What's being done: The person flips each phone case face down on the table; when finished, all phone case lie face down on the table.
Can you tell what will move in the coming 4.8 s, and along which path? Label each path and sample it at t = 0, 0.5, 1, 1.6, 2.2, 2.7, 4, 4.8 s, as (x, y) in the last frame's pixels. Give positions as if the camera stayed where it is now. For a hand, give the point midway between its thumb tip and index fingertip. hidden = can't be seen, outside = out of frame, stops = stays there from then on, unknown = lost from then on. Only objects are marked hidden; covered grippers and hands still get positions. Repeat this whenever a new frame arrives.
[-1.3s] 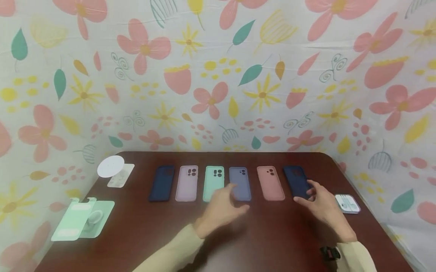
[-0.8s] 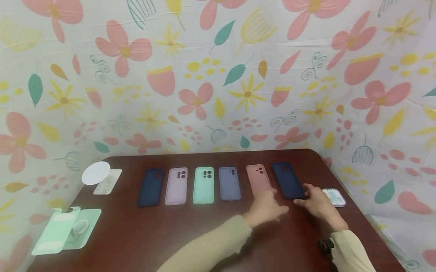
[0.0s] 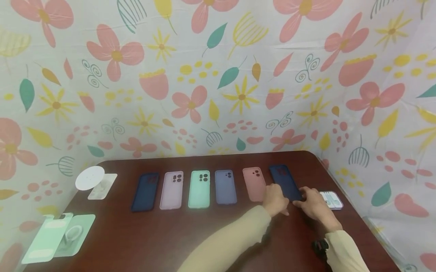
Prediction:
left hand: (290, 199) (295, 201) (302, 192) (298, 187) (287, 188) (291, 200) (257, 195) (272, 194)
right hand: (305, 195) (308, 192) (305, 188) (295, 194) (300, 195) (302, 195) (269, 195) (272, 191)

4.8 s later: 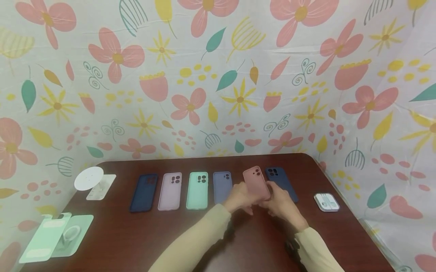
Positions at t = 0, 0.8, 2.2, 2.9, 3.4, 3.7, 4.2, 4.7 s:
left hand: (270, 195) (266, 189) (259, 197) (260, 198) (252, 194) (237, 198) (226, 201) (225, 204)
right hand: (269, 193) (264, 192) (267, 196) (268, 196) (262, 192) (251, 193) (239, 196) (238, 196)

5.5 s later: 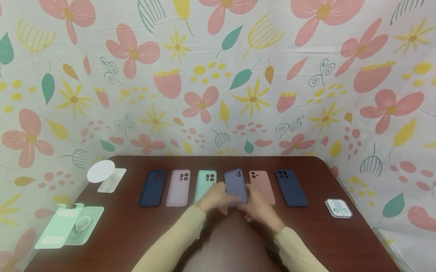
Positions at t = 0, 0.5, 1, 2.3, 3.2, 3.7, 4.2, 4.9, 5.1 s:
left hand: (243, 200) (246, 193) (245, 194) (232, 187) (236, 200) (235, 195) (214, 189) (206, 203) (206, 203)
right hand: (250, 195) (248, 192) (243, 192) (244, 199) (248, 198) (246, 198) (227, 199) (216, 201) (217, 200)

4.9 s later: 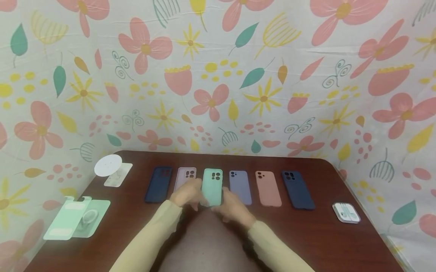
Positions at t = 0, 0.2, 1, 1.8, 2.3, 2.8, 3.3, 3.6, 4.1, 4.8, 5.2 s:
left hand: (212, 201) (212, 201) (216, 201) (222, 192) (224, 190) (217, 185) (212, 183) (210, 184) (209, 187) (214, 202) (214, 203)
right hand: (222, 201) (223, 200) (228, 198) (228, 192) (225, 190) (220, 195) (220, 199) (220, 199) (222, 198) (226, 198) (226, 199)

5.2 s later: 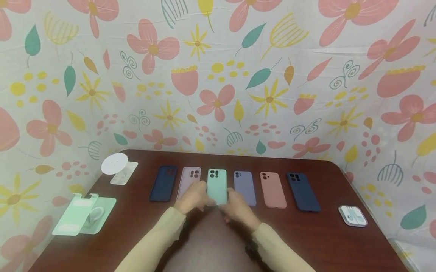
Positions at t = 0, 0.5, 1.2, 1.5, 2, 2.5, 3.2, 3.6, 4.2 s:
left hand: (219, 203) (214, 196) (190, 192) (188, 192) (188, 196) (191, 194) (195, 188) stops
right hand: (230, 199) (226, 196) (205, 197) (199, 197) (200, 196) (201, 194) (200, 191) stops

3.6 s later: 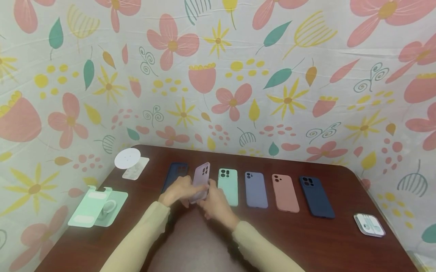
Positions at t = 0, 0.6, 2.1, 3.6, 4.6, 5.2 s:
left hand: (207, 188) (208, 187) (196, 183) (198, 185) (172, 186) (173, 187)
right hand: (211, 190) (208, 191) (209, 197) (207, 193) (185, 191) (187, 190)

